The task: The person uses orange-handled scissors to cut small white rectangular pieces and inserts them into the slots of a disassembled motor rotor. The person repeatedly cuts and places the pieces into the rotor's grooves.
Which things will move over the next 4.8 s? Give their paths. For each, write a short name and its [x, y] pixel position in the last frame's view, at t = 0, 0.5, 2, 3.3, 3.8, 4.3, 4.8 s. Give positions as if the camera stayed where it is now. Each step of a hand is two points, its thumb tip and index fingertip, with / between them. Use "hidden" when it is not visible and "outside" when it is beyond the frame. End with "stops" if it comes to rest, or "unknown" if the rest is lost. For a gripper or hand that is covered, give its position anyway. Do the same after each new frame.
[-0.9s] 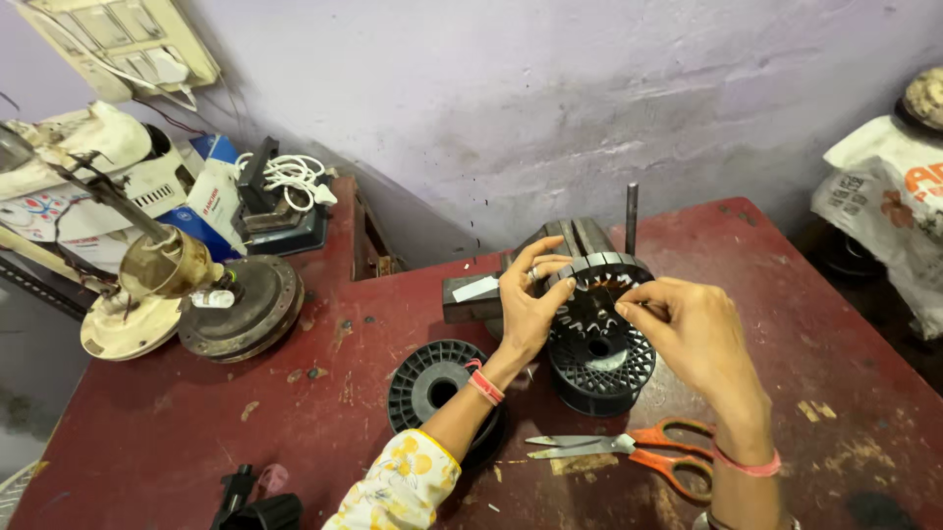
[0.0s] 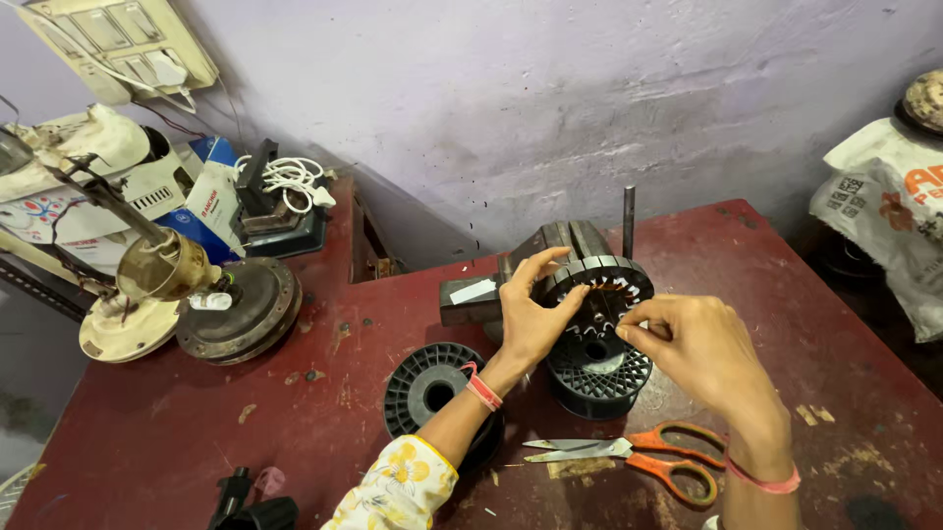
thin copper wire: [616, 327] [618, 320] [569, 251] [597, 248] [611, 263] [618, 278] [608, 321]
left hand: [584, 288]/[568, 248] [603, 314]/[604, 301] [585, 291]/[547, 252] [571, 294]/[561, 239] [572, 293]/[557, 235] [578, 294]/[554, 224] [576, 293]/[553, 233]
right hand: [620, 330]/[629, 322] [626, 325]/[631, 315] [575, 252]/[576, 241] [603, 246]/[611, 239] [618, 262]/[621, 255] [625, 278]/[629, 267] [616, 323]/[621, 312]

